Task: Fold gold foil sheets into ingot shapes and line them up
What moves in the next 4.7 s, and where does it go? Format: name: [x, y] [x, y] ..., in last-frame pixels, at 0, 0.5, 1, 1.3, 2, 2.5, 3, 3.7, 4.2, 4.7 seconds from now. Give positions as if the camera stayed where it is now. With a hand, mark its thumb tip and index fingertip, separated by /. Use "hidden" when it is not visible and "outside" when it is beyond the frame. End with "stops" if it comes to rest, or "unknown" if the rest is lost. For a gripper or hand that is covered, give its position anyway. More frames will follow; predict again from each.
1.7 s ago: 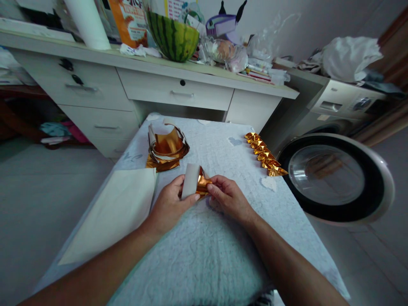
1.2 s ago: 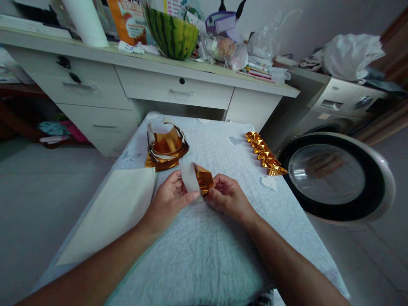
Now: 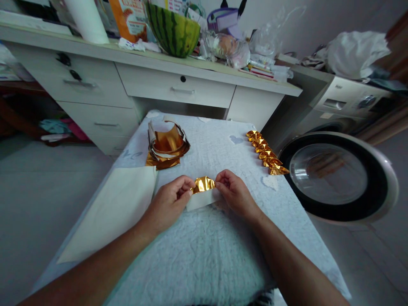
left hand: [194, 191]/[196, 189] [196, 191]/[201, 188] [196, 192]/[201, 189] [192, 197]/[196, 199] [189, 198]/[193, 202] stops
right hand: [216, 184]/[216, 184] [205, 205]/[200, 195] [206, 202]/[198, 202] [201, 205]/[198, 207] [198, 199]/[198, 200] [198, 199]/[199, 200] [198, 198]/[199, 199] [198, 198]/[200, 198] [198, 198]/[202, 191] [207, 198]/[202, 182]

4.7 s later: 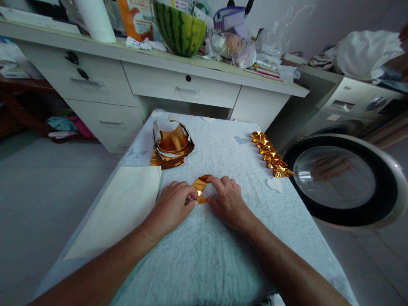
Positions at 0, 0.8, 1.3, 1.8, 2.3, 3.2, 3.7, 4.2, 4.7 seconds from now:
gold foil sheet with white backing: [203, 189] [204, 190] [206, 195] [207, 197] [209, 193] [202, 193] [202, 188] stops
left hand: [194, 200]/[197, 201] [196, 201]/[196, 202] [195, 201]/[197, 202] [196, 203]/[198, 199] [197, 196]/[199, 194] [191, 191]/[201, 185] [197, 198]/[203, 192] [196, 198]/[204, 179] [198, 202]/[203, 200]
right hand: [210, 198]/[206, 182] [215, 183]/[208, 184] [213, 185]/[212, 183] [215, 190]/[213, 189] [217, 185]/[218, 185] [215, 197]/[209, 198] [212, 203]/[207, 204] [211, 214]/[205, 205] [208, 206]/[206, 207]

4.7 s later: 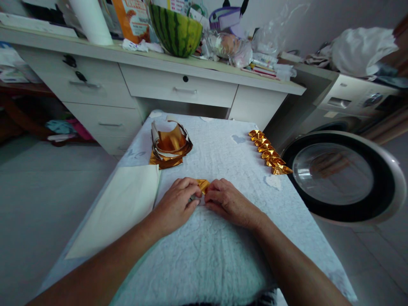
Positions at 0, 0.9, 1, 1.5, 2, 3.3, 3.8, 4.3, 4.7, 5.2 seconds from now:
right hand: [207, 204]/[205, 206] [210, 213]/[204, 205] [210, 212]/[203, 205] [209, 204]/[207, 206] [214, 197]/[208, 202] [210, 200]/[207, 201] [210, 200]/[206, 202] [203, 200]/[206, 200] [206, 200]/[203, 190] [215, 204]/[206, 196]

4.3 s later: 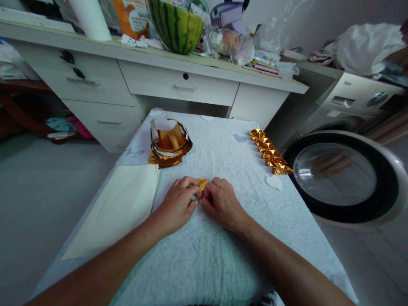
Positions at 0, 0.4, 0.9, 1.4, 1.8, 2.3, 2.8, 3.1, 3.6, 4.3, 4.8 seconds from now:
left hand: [195, 200]/[202, 200] [193, 201]/[201, 200] [192, 202]/[201, 201] [192, 202]/[202, 199] [184, 202]/[201, 192] [184, 194]/[200, 184] [191, 190]/[195, 188] [193, 189]/[196, 188] [191, 194]/[192, 193] [196, 194]/[199, 194] [196, 196]/[197, 197]
right hand: [203, 200]/[205, 199] [206, 200]/[203, 189] [215, 204]/[206, 196] [207, 206]/[207, 201] [210, 205]/[204, 204] [210, 202]/[205, 202] [211, 201]/[207, 196] [212, 200]/[207, 195] [223, 193]/[215, 195] stops

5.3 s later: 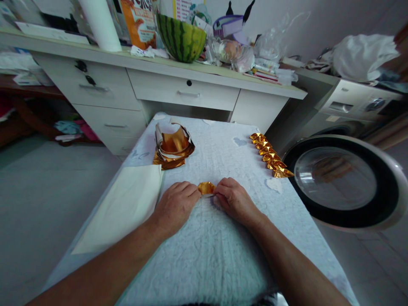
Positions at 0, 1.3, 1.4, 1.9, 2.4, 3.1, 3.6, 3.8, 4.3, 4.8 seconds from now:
gold foil sheet with white backing: [206, 190] [205, 191] [205, 190] [205, 190] [206, 191] [206, 191] [205, 195] stops
left hand: [198, 197]/[198, 200] [198, 191]/[194, 196] [198, 192]/[193, 196] [197, 193]/[194, 191] [199, 196]/[198, 194] [199, 190]/[200, 190] [198, 195]/[200, 195] [198, 195]/[201, 194] [192, 196]/[200, 197] [197, 199]/[200, 198]
right hand: [218, 196]/[214, 199] [215, 190]/[213, 191] [215, 190]/[213, 191] [214, 190]/[213, 188] [215, 190]/[212, 187] [214, 187]/[215, 196] [212, 191]/[218, 196] [212, 190]/[213, 191] [206, 197]/[208, 195] [200, 198]/[208, 194]

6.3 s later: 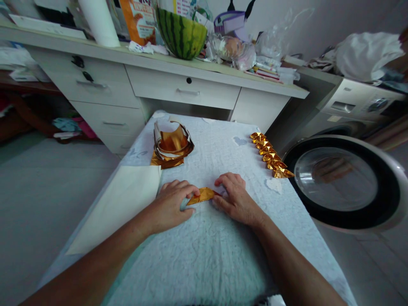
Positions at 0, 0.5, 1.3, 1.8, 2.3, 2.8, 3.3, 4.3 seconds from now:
left hand: [190, 207]/[198, 198] [195, 203]/[198, 196] [194, 189]/[195, 192] [191, 186]/[193, 184] [194, 197]/[198, 190] [191, 196]/[196, 200] [193, 193]/[197, 195] [195, 192]/[199, 197]
right hand: [217, 196]/[216, 188] [215, 196]/[211, 195] [217, 198]/[215, 194] [216, 201]/[208, 196] [216, 201]/[219, 198] [216, 198]/[219, 199] [211, 197]/[210, 197] [215, 192]/[212, 196]

